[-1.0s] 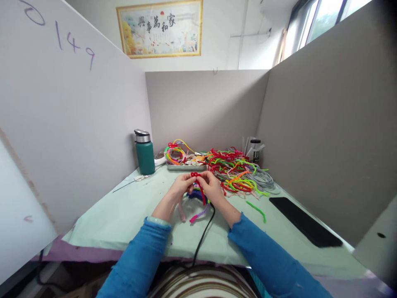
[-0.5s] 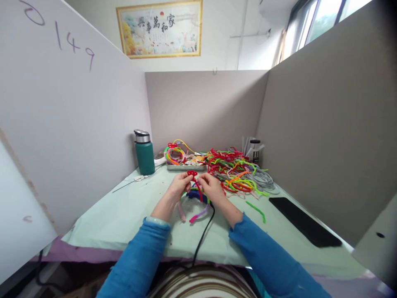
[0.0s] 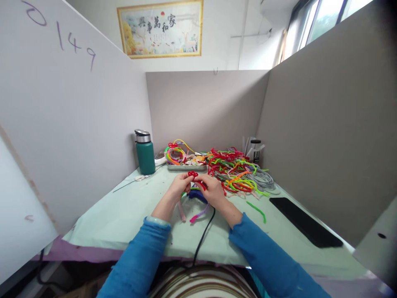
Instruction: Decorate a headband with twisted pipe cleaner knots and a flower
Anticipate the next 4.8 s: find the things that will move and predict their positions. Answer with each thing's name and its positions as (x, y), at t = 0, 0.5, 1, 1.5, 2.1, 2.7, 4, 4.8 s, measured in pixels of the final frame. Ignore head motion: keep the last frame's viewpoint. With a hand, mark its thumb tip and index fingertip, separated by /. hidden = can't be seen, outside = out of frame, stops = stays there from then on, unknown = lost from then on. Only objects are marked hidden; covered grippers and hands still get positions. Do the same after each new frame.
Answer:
red pipe cleaner knot: (194, 176) (197, 177) (197, 177) (196, 177) (198, 176) (199, 176) (199, 179) (202, 180)
left hand: (197, 176)/(194, 180) (200, 180)/(197, 184) (199, 179)/(197, 184) (198, 180)/(197, 184) (200, 180)/(200, 183) (202, 182)/(202, 183) (201, 183)/(199, 185) (204, 185)/(201, 187)
right hand: (198, 183)/(193, 181) (200, 179)/(198, 179) (199, 180)/(199, 176) (200, 181)/(197, 178) (200, 178)/(200, 179) (201, 178)/(203, 179) (202, 177)/(202, 179) (203, 175)/(205, 178)

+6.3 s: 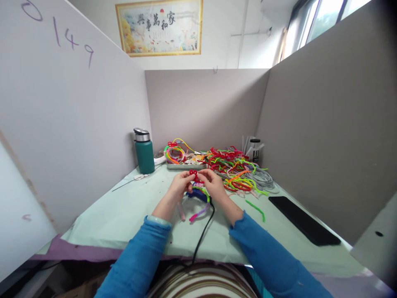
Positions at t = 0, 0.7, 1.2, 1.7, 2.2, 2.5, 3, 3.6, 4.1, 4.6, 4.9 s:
left hand: (197, 174)/(194, 176) (200, 178)/(197, 182) (201, 180)/(199, 185) (201, 181)/(200, 186) (201, 181)/(199, 186) (202, 182)/(198, 186) (197, 174)/(194, 179) (196, 174)/(191, 179) (195, 173)/(193, 178) (200, 179)/(199, 181) (200, 179)/(199, 178)
right hand: (200, 175)/(199, 174) (200, 177)/(198, 177) (199, 177)/(199, 180) (200, 179)/(199, 181) (202, 177)/(198, 180) (200, 178)/(197, 180) (194, 184)/(195, 190) (193, 186)/(191, 190) (192, 187)/(191, 191) (200, 176)/(200, 179) (201, 176)/(202, 180)

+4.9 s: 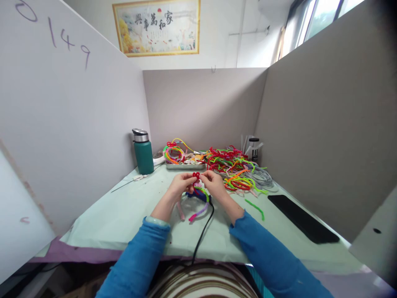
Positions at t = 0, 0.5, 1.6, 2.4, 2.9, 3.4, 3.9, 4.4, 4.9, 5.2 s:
red pipe cleaner knot: (196, 175) (195, 175) (191, 174) (190, 173) (189, 171) (189, 170) (186, 169) (187, 169) stops
red-handled cutting pliers: hidden hidden hidden hidden (232, 177) (226, 165) (208, 176) (200, 179) stops
left hand: (199, 179)/(198, 178) (198, 176)/(196, 179) (195, 174)/(193, 179) (193, 173)/(191, 176) (192, 173)/(191, 174) (192, 172)/(189, 172) (185, 170)/(183, 173) (187, 170)/(184, 176) (191, 176)/(188, 179) (189, 175)/(187, 179)
right hand: (201, 175)/(201, 179) (199, 176)/(200, 179) (240, 186)/(238, 183) (231, 184)/(229, 184) (230, 176)/(229, 173) (223, 167)/(221, 159) (207, 179)/(207, 172) (201, 179)/(199, 172) (200, 179)/(198, 173) (199, 180)/(198, 177)

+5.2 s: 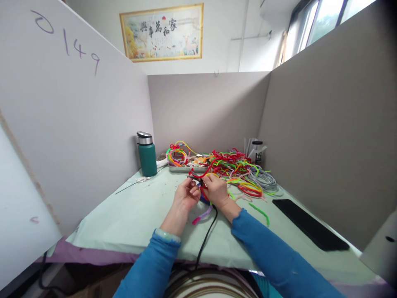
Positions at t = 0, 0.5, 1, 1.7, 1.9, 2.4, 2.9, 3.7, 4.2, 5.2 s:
red pipe cleaner knot: (192, 174) (196, 174) (199, 177) stops
left hand: (192, 178)/(190, 182) (199, 176)/(198, 178) (202, 180)/(201, 182) (203, 181)/(201, 185) (203, 180)/(201, 184) (202, 180)/(201, 184) (200, 178)/(198, 179) stops
right hand: (202, 183)/(201, 179) (229, 186)/(229, 183) (231, 182)/(230, 183) (202, 181)/(202, 183) stops

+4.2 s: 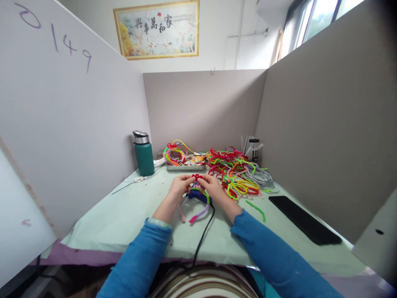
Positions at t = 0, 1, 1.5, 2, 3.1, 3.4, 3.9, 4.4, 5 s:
right hand: (197, 179)/(198, 183) (197, 180)/(199, 184) (198, 181)/(200, 184) (197, 180)/(200, 184) (197, 180)/(198, 185) (197, 180)/(198, 185) (199, 178)/(199, 182) (198, 182)/(196, 177) (198, 180)/(198, 175)

